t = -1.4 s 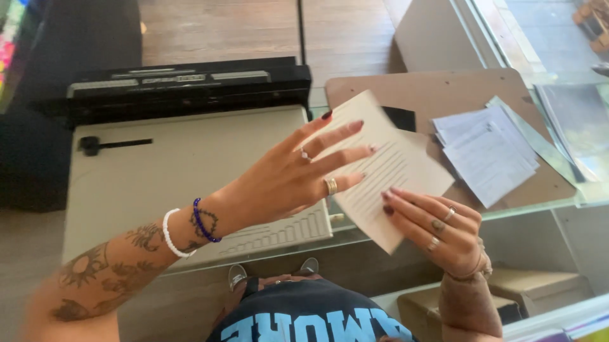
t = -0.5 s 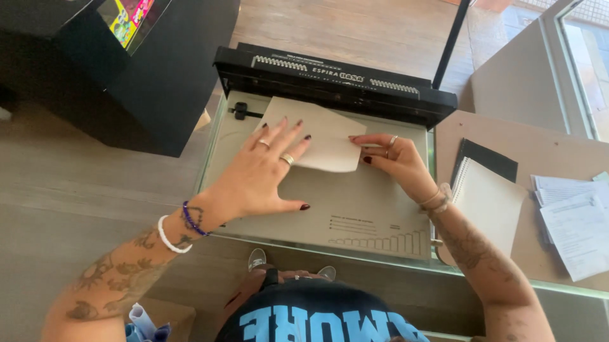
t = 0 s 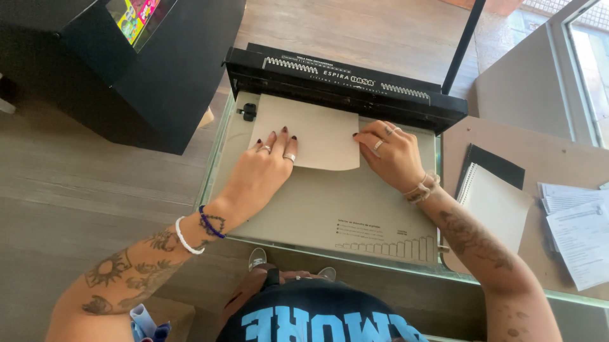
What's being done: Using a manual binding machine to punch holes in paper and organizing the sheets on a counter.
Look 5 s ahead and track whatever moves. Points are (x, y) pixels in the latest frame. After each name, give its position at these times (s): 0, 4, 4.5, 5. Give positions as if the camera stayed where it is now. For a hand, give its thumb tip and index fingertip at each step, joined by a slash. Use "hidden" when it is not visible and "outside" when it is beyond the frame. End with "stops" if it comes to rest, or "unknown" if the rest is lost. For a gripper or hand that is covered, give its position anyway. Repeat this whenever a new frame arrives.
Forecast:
cream paper sheet: (306, 133) (299, 144) (300, 142) (305, 142)
black binding machine lever: (462, 46) hidden (471, 33) (459, 71)
left hand: (282, 156)/(295, 142) (324, 189)/(324, 137) stops

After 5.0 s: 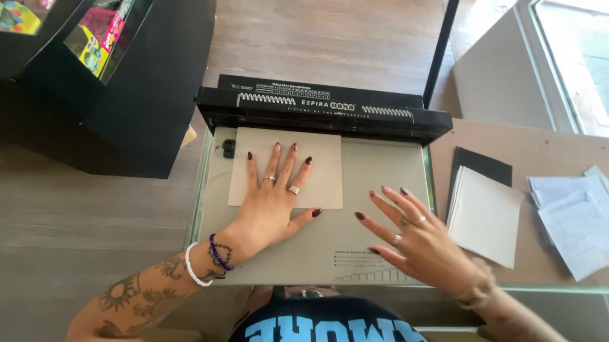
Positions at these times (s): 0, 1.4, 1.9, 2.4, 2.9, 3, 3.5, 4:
cream paper sheet: (287, 169) (491, 220) (487, 215) stops
printed form with logo header: hidden (584, 223) (584, 223) (602, 225) (454, 220) (424, 235) (306, 208) (290, 185)
left hand: (313, 213)/(307, 162) (434, 275)/(474, 253) (429, 264)/(447, 234) (467, 253)/(473, 255) (402, 267)/(439, 252) (379, 254)/(403, 245) (265, 227)/(291, 203) (279, 234)/(290, 193)
right hand: (372, 252)/(358, 216) (502, 217)/(533, 189) (543, 243)/(581, 222) (589, 245)/(588, 248) (423, 267)/(419, 269) (388, 275)/(385, 275) (370, 236)/(352, 228) (356, 205)/(341, 199)

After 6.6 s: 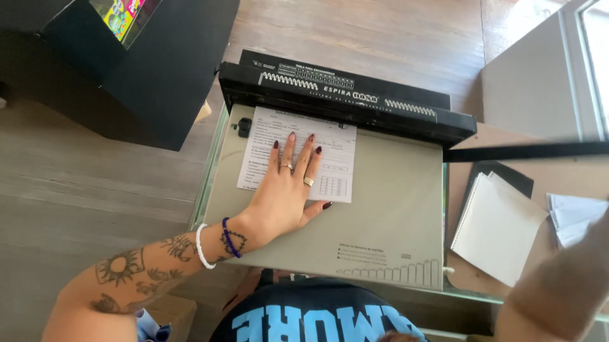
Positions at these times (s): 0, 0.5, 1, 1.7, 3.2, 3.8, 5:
printed form with logo header: (299, 155) (302, 153) (303, 154) (298, 160) (523, 231) (501, 212) (501, 212)
printed form with lined rows: hidden hidden hidden hidden hidden outside (440, 194)
black binding machine lever: hidden hidden (525, 145) (482, 39) (469, 93) stops
left hand: (325, 205)/(316, 153) (330, 204)/(321, 152) (331, 205)/(323, 153) (320, 207)/(317, 156) (467, 320)/(482, 300) (432, 235)/(449, 224) (418, 210)/(420, 198)

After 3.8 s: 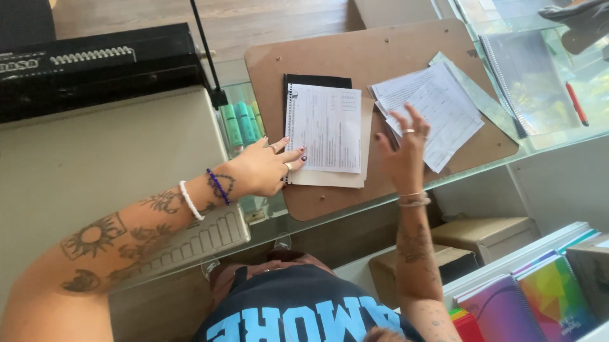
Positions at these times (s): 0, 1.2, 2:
printed form with lined rows: (442, 116) (210, 148) (74, 175)
left hand: (283, 184)/(301, 164) (170, 181)/(186, 164) (67, 226)/(66, 182)
right hand: (379, 136)/(389, 113) (237, 228)/(203, 195) (91, 177)/(62, 174)

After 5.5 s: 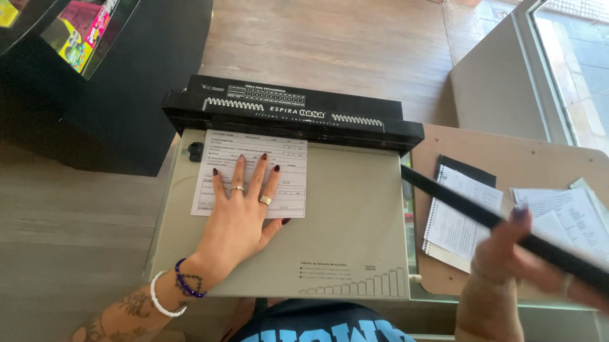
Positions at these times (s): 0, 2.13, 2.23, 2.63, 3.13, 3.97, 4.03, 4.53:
printed form with lined rows: (251, 175) (403, 211) (432, 207) outside (463, 205) (462, 213) stops
creased sheet with text columns: (565, 226) (565, 226) (565, 226) (565, 226) (565, 226) (563, 229) (568, 230) (489, 262)
black binding machine lever: (490, 220) (415, 86) stops
left hand: (283, 220)/(276, 169) (368, 208)/(361, 195) (415, 189)/(410, 169) (578, 276)/(558, 270) (463, 249)/(473, 247) outside outside (499, 298)/(479, 262)

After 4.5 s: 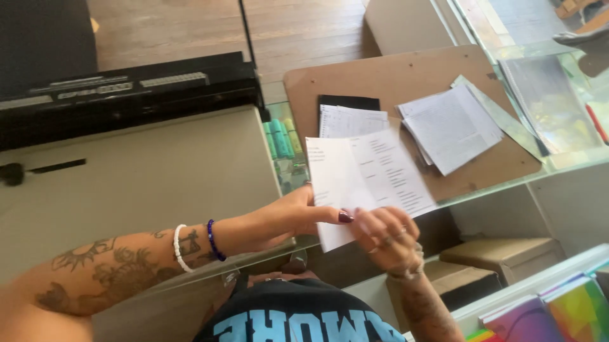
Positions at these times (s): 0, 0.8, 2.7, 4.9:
creased sheet with text columns: (366, 185) (135, 199) (111, 180) (103, 185)
black binding machine lever: (249, 48) (249, 48) (249, 48) (353, 214)
left hand: (351, 216)/(352, 189) (83, 236)/(20, 173) (144, 198)/(130, 157) (118, 245)/(111, 171)
right hand: (360, 217)/(356, 220) (189, 201)/(190, 199) outside (415, 249)/(425, 255)

